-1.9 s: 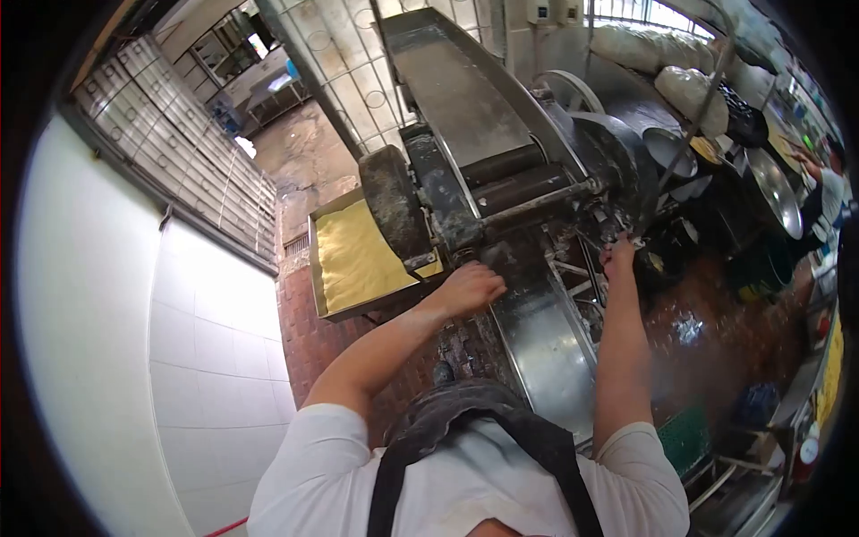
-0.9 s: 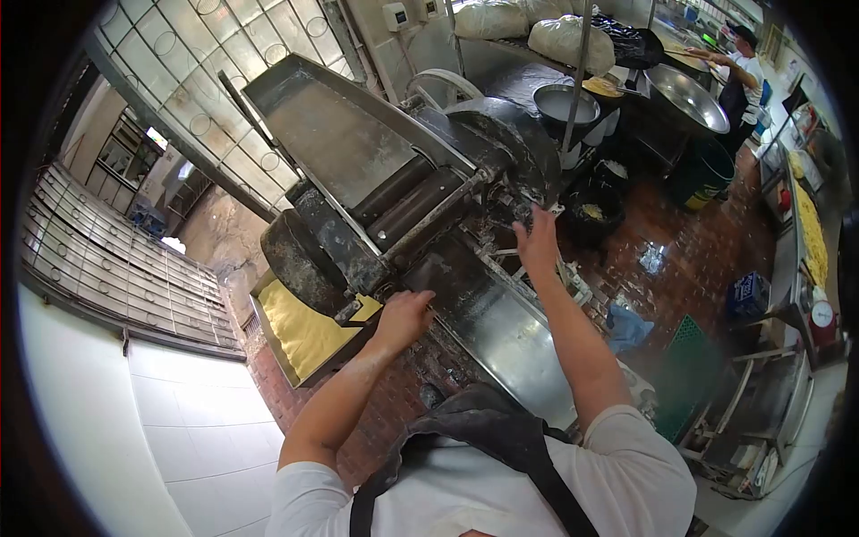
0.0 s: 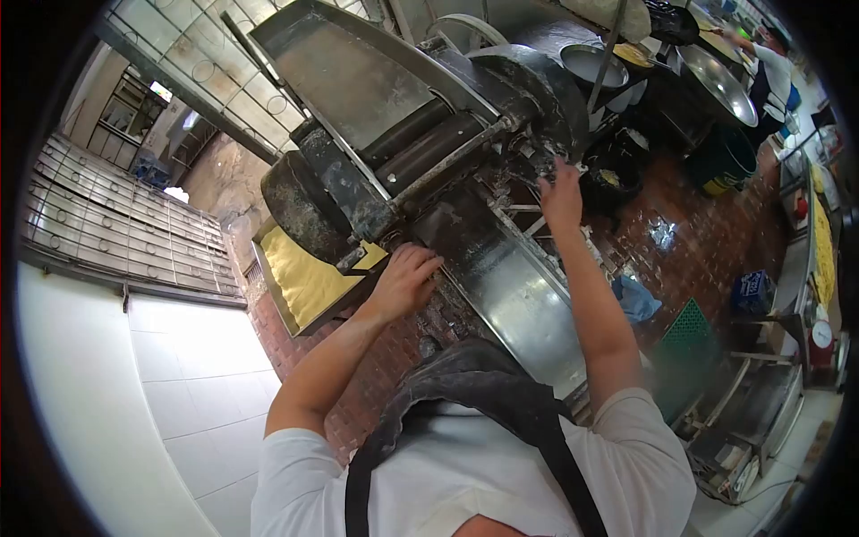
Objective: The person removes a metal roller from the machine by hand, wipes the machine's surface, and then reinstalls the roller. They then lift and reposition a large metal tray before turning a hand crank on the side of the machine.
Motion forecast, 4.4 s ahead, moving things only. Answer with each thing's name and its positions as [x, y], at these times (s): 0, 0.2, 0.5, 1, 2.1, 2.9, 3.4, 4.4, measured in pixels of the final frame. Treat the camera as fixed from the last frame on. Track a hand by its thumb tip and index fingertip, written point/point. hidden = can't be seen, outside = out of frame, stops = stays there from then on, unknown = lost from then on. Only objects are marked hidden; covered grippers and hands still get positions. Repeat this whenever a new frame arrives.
left hand: [434, 276]/[435, 258] [414, 285]/[425, 265] [429, 272]/[439, 252] [416, 281]/[423, 265] [418, 274]/[433, 255] [442, 268]/[440, 256] [443, 254]/[435, 254] [442, 253]/[434, 253]
right hand: [542, 168]/[557, 156] [539, 171]/[550, 158] [547, 159]/[544, 174] [541, 173]/[551, 156] [553, 149]/[543, 171] [560, 147]/[544, 156] stops

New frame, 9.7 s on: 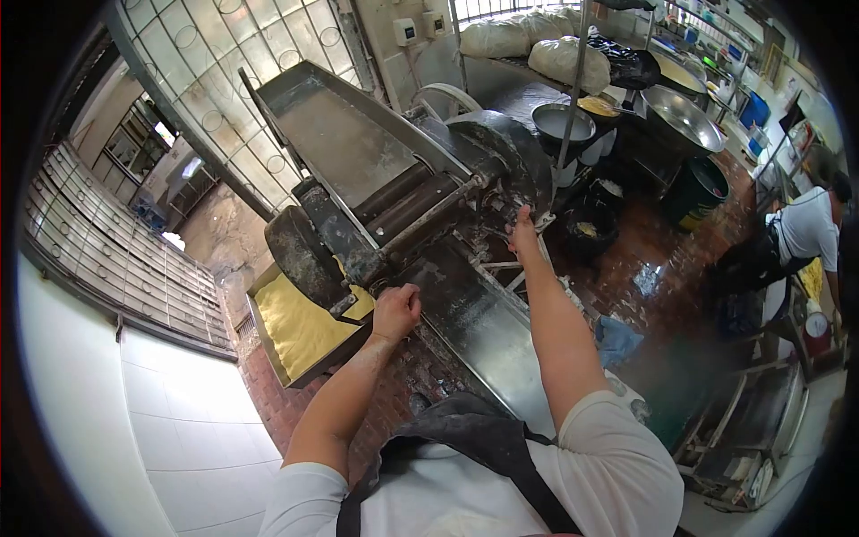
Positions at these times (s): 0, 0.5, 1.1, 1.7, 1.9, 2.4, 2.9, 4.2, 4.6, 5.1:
metal adjustment knob: [396, 298] [403, 296] [405, 309] [404, 312] [404, 314] [403, 311] [404, 310] [402, 312] stops
left hand: [415, 293]/[415, 287] [417, 290]/[414, 285] [405, 290]/[406, 299] [404, 287]/[407, 297] [407, 291]/[408, 303] [401, 290]/[405, 296] [402, 290]/[406, 299] [410, 301]/[409, 305] [408, 298]/[409, 305] [405, 319]/[406, 318]
right hand: [525, 199]/[514, 208] [534, 210]/[518, 219] [530, 202]/[499, 210] [527, 203]/[516, 211] [527, 202]/[515, 211] [522, 204]/[509, 209] [504, 223]/[511, 219] [506, 213]/[513, 221] [510, 210]/[512, 220] [510, 224]/[526, 207]

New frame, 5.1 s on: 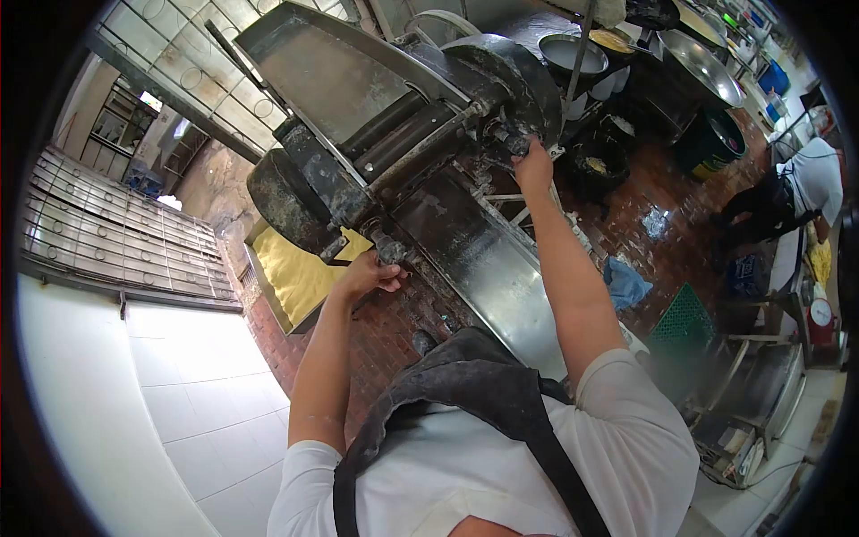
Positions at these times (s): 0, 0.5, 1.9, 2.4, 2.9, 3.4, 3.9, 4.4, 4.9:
left hand: [399, 262]/[400, 260] [400, 254]/[400, 262] [410, 253]/[401, 259] [405, 269]/[407, 266] [404, 246]/[400, 259] [404, 265]/[400, 268] [404, 240]/[398, 256] [399, 247]/[398, 258] [397, 247]/[398, 256]
right hand: [514, 156]/[533, 138] [511, 147]/[515, 151] [518, 152]/[535, 150] [517, 156]/[527, 145] [524, 137]/[509, 154] [512, 150]/[523, 157] [512, 146]/[519, 151] [516, 155]/[531, 139] [520, 156]/[528, 135]

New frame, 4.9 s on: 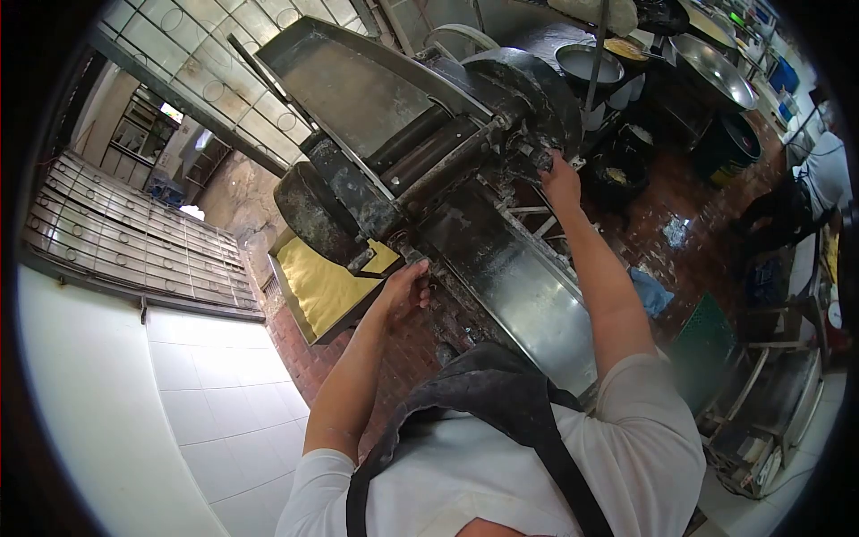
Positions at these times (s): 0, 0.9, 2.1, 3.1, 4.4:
metal adjustment knob: [542, 160] [544, 162] [541, 160] [546, 162] [549, 179]
left hand: [424, 258]/[425, 268] [423, 260]/[425, 267] [419, 120]/[413, 129] [432, 198]/[435, 226] [411, 344]/[411, 340]
right hand: [543, 168]/[549, 147] [541, 168]/[549, 148] [532, 162]/[551, 147] [540, 166]/[553, 149] [520, 313]/[524, 301]

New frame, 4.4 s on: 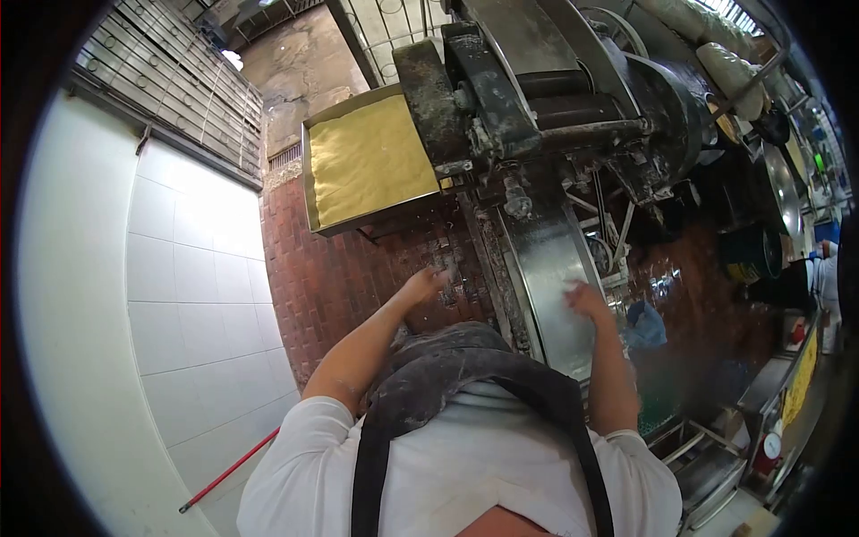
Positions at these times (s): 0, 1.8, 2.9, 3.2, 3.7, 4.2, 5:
left hand: [444, 274]/[442, 269] [342, 283]/[345, 288] [421, 320]/[426, 321] [426, 322]/[431, 323] stops
right hand: [563, 292]/[568, 282] [446, 334]/[461, 323] [521, 243]/[523, 248] [522, 232]/[525, 237] [523, 233]/[528, 236] [519, 243]/[536, 244] [517, 271]/[527, 266]

